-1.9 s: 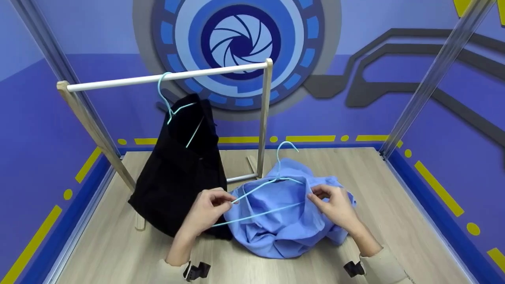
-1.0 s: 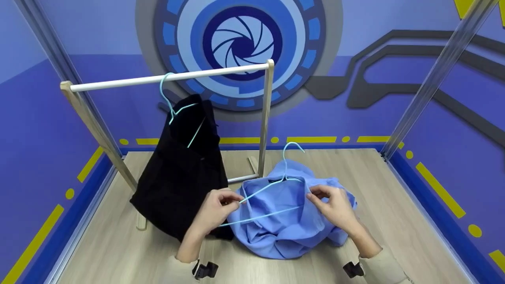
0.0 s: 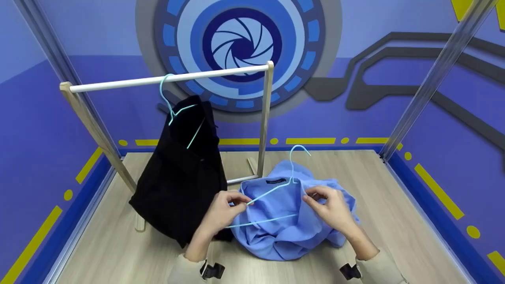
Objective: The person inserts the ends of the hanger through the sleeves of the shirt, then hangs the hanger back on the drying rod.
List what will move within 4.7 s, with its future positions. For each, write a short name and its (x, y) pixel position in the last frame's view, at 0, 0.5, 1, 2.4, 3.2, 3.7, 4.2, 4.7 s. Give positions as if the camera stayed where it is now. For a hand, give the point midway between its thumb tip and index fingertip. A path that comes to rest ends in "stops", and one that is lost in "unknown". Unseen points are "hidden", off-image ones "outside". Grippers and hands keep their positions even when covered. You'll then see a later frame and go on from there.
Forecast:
teal wire hanger: (291, 181) (295, 182) (296, 183) (302, 190) (308, 187) (314, 183) stops
left hand: (251, 207) (254, 207) (256, 208) (258, 211) (257, 205) (248, 198) (250, 210) (256, 217)
right hand: (306, 199) (304, 199) (303, 199) (305, 194) (310, 192) (315, 189) stops

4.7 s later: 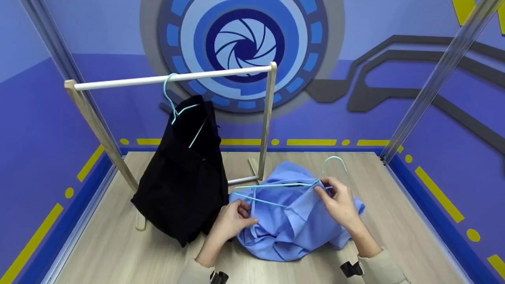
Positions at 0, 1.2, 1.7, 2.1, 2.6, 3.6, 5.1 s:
left hand: (257, 217) (241, 197) (242, 195) (241, 196) (239, 194) (239, 193) (261, 204)

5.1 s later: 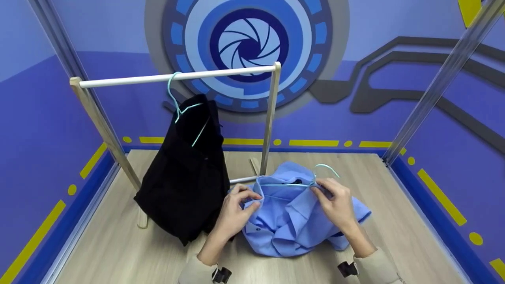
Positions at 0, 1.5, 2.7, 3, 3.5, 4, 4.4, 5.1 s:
teal wire hanger: (312, 184) (301, 185) (301, 187) (301, 186) (295, 182) stops
left hand: (263, 203) (275, 208) (263, 198) (262, 197) (257, 196) (255, 197) (255, 203) (251, 209)
right hand: (314, 187) (304, 188) (304, 190) (306, 190) (312, 190) (319, 193) stops

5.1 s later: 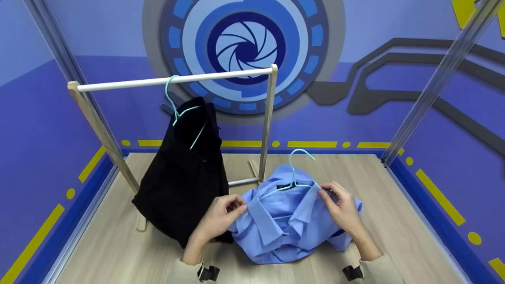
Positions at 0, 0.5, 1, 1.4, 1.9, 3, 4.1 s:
light blue shirt: (291, 218) (286, 221) (281, 218) (279, 215) (276, 213) (267, 205) (257, 203)
teal wire hanger: (294, 184) (289, 180) (278, 173) (271, 168) (265, 165) (242, 156) (224, 149)
left hand: (249, 211) (243, 209) (235, 204) (231, 203) (226, 203) (211, 200) (196, 199)
right hand: (321, 193) (323, 191) (331, 185) (334, 182) (328, 189) (329, 199) (325, 205)

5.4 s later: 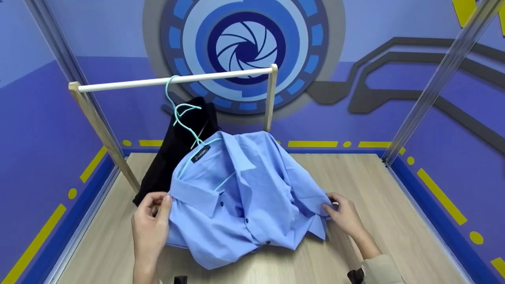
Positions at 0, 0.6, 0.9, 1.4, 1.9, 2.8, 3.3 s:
light blue shirt: (245, 200) (243, 194) (242, 190) (238, 181) (239, 179) (240, 177) (243, 180)
teal wire hanger: (200, 143) (197, 134) (197, 130) (190, 121) (195, 114) (204, 111) (213, 114)
left hand: (173, 198) (171, 192) (171, 188) (167, 183) (172, 174) (180, 165) (188, 163)
right hand: (325, 205) (326, 202) (323, 201) (319, 194) (315, 194) (311, 196) (307, 200)

